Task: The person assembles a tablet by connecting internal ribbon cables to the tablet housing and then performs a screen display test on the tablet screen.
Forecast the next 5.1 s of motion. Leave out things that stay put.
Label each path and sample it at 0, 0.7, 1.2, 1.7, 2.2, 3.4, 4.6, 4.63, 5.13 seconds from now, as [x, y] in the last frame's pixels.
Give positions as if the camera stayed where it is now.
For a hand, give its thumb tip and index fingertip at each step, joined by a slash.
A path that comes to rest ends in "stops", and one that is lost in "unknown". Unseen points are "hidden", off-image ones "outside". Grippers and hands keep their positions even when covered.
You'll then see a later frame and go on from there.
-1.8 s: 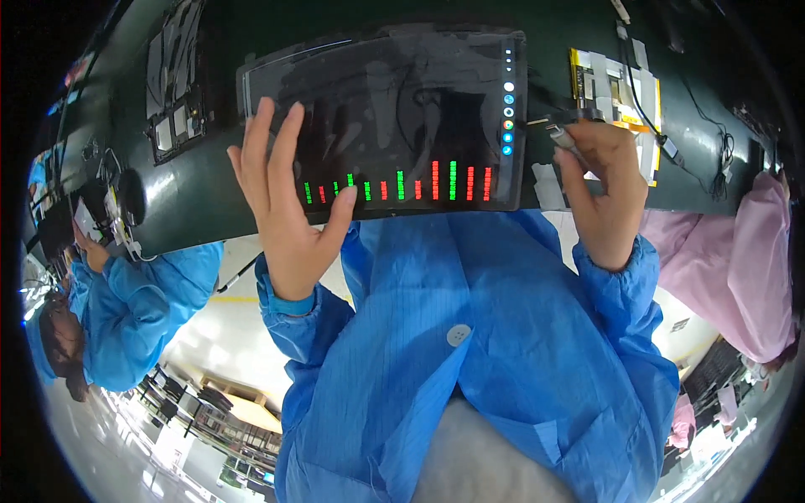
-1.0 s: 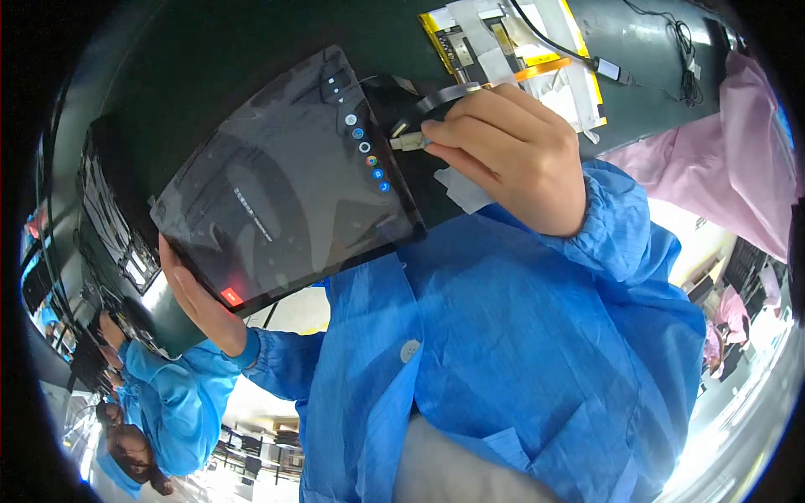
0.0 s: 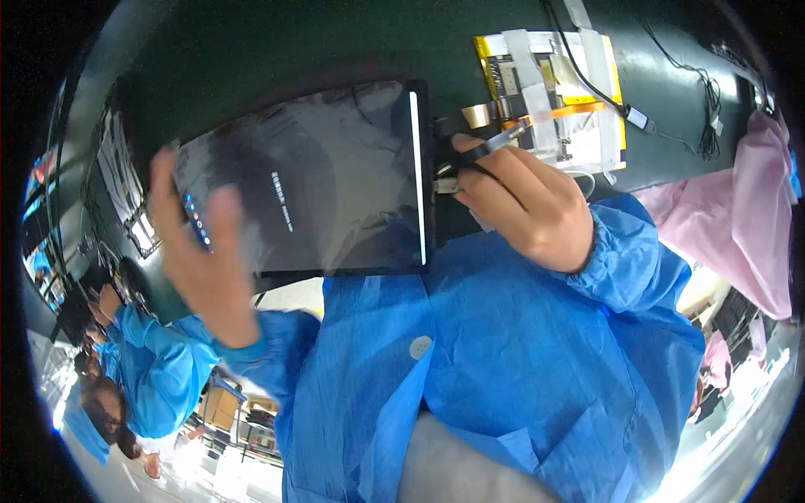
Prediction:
black tablet screen assembly: [312, 182] [285, 196] [276, 185] [301, 187] [304, 186] [290, 192] stops
light grey USB cable: [447, 185] [583, 175] [451, 213] [448, 190] [444, 194] [575, 177] [645, 201] stops
left hand: [221, 189]/[176, 156] [413, 157]/[399, 80] [405, 152]/[400, 75] [171, 230]/[151, 203] [169, 233]/[171, 193] [435, 153]/[425, 76] [424, 257]/[446, 219] [425, 259]/[447, 221] [215, 272]/[215, 260]
right hand: [482, 202]/[481, 187] [492, 204]/[488, 188] [493, 218]/[485, 195] [480, 199]/[482, 182] [477, 204]/[474, 195] [478, 203]/[490, 190] outside unknown

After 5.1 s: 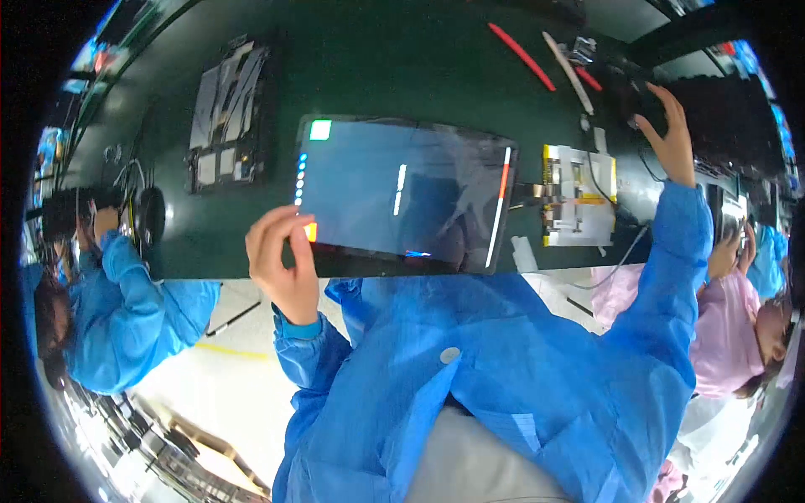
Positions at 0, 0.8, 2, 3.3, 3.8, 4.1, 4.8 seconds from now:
short black USB adapter cable: [594, 179] [594, 179] [505, 223] [562, 247] stops
black computer mouse: [642, 107] [624, 102] hidden [631, 93] [627, 91] [624, 101] [625, 102]
left hand: [302, 227]/[308, 217] [292, 222]/[275, 180] [278, 203]/[267, 171] [262, 227]/[253, 188] [281, 228]/[265, 199] [280, 235]/[262, 202] [378, 470]/outside
right hand: [642, 116]/[652, 85] [630, 160]/[631, 160] [524, 235]/[533, 226] [625, 116]/[641, 84] [623, 108]/[639, 78] [619, 107]/[631, 82] [622, 108]/[630, 81]

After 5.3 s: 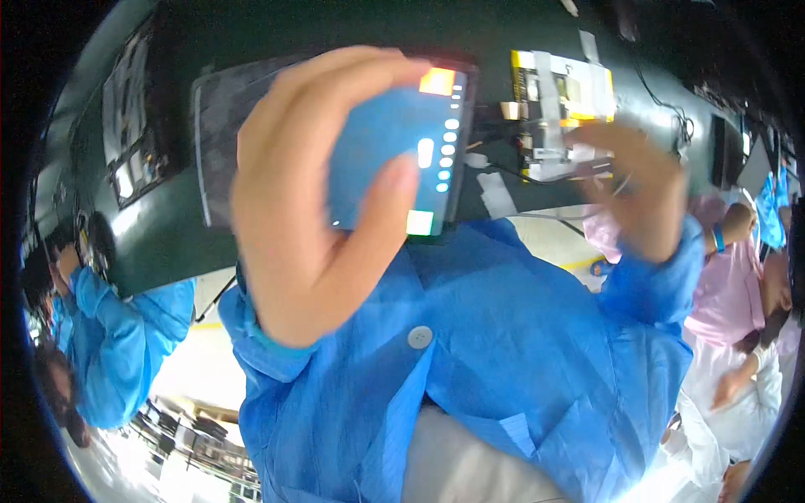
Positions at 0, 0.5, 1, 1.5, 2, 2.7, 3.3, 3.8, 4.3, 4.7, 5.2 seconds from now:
black tablet screen assembly: [346, 151] [310, 127] [364, 124] [324, 139] [334, 133] [315, 142] [315, 142] [315, 142] [315, 142] [315, 126] [307, 121]
short black USB adapter cable: [522, 176] [515, 154] [503, 166] [482, 163] [477, 164] [548, 173] [548, 173] [548, 173] [548, 173] [459, 165] [570, 120]
left hand: [418, 152]/[427, 57] [460, 122]/[486, 58] [298, 103]/[257, 33] [183, 147]/[182, 122] [186, 148]/[193, 112] [162, 191]/[161, 151] [244, 246]/[237, 212] [394, 282]/[403, 250] [400, 255]/[406, 214] [467, 115]/[472, 49] [452, 131]/[462, 53]
right hand: [594, 155]/[601, 120] [507, 182]/[506, 166] [506, 190]/[515, 179] [504, 188]/[503, 174] [508, 189]/[506, 172] [654, 32]/[664, 7] [635, 19]/outside [640, 19]/outside [586, 140]/[593, 109] [491, 179]/[490, 163] [611, 131]/[615, 123]

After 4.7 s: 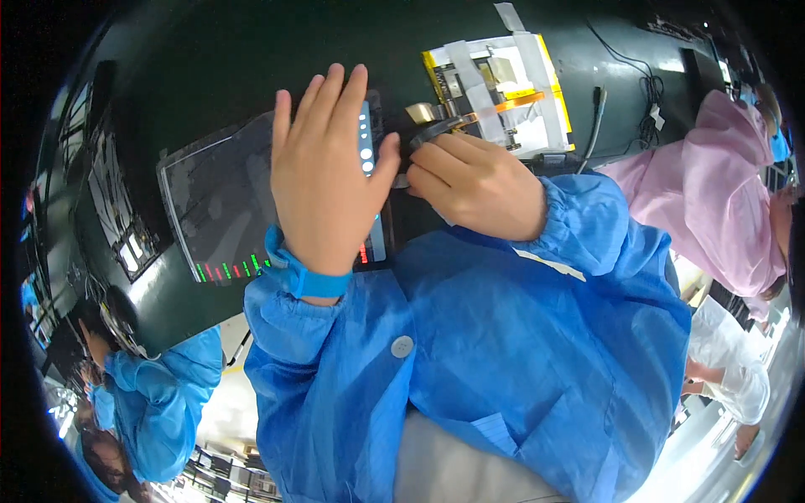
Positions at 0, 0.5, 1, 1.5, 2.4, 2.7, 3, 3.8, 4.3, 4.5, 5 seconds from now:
black tablet screen assembly: [258, 195] [251, 192] [255, 167] [255, 167] [255, 167] [255, 167] [255, 167] [255, 167] [256, 176] [265, 183] [208, 236]
short black USB adapter cable: [402, 182] [497, 99] [579, 41] stops
left hand: [387, 136]/[365, 75] [377, 157]/[355, 84] [387, 264]/[398, 221] [426, 194]/[426, 132] [443, 127]/[460, 117] [447, 124]/[458, 120] [435, 125]/[457, 111] [401, 114]/[417, 71] [303, 273]/[285, 212] [315, 281]/[288, 207] [153, 338]/[120, 319]
right hand: [432, 188]/[424, 173] [532, 98]/[533, 88] [468, 78]/[451, 105] [447, 96]/[452, 96] unknown

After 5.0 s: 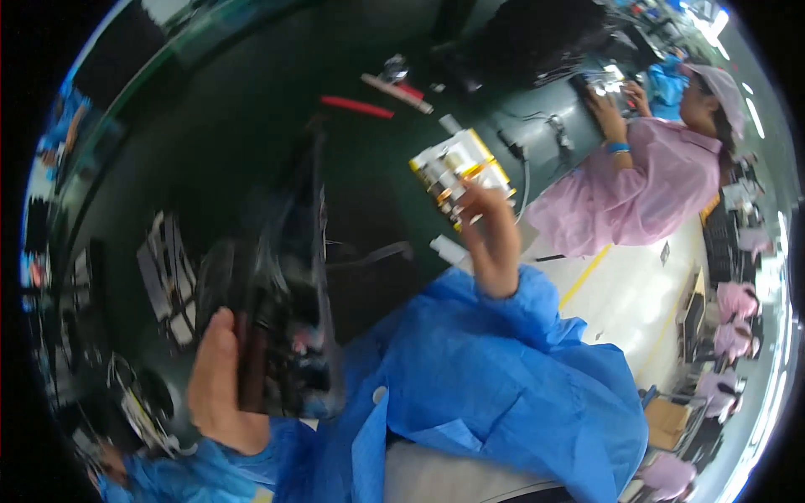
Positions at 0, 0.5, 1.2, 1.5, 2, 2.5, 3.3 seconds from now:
black tablet screen assembly: [292, 283] [306, 261] [316, 263] [316, 263] [316, 263] [322, 261] [267, 175]
red pen: [357, 107] [357, 107] [320, 101] [463, 211] [454, 273] [473, 252] [462, 106]
left hand: [240, 360]/[220, 324] [295, 235]/[295, 202] [225, 294]/[212, 258] [275, 339]/[238, 312] [323, 342]/[234, 316] [331, 338]/[245, 303] [269, 238]/[198, 209]
right hand: [460, 229]/[453, 182] [378, 265]/[336, 238] [333, 107]/[310, 99] [416, 202]/[410, 178] [408, 260]/[415, 257] [426, 231]/[424, 226] [433, 98]/[430, 84]

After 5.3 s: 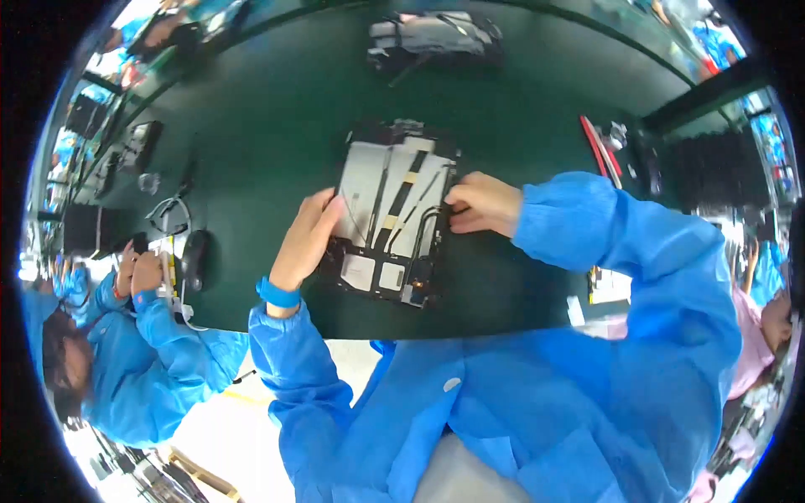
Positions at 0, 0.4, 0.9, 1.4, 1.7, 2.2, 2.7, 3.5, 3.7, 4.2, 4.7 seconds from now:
black tablet screen assembly: [392, 216] [482, 230] [481, 239] [478, 239] [477, 235] [464, 237] [481, 229] [518, 282] [494, 238] [493, 237] [523, 253]
left hand: [336, 204]/[336, 198] [457, 209]/[465, 176] [444, 244]/[445, 230] [455, 255]/[473, 237] [394, 200]/[398, 170] [353, 216]/[358, 202] [349, 172]/[372, 172] [402, 367]/[428, 376] [377, 289]/[400, 274] [395, 275]/[384, 214] [499, 266]/[494, 223]
right hand: [440, 199]/[440, 195] [510, 299]/[493, 297] [540, 283]/[570, 232] [494, 259]/[493, 209] [529, 244]/[528, 219] [540, 238]/[535, 231] [541, 315]/[523, 291] [586, 213]/[571, 222] [570, 209]/[555, 199] [553, 234]/[566, 201] [575, 272]/[586, 247]

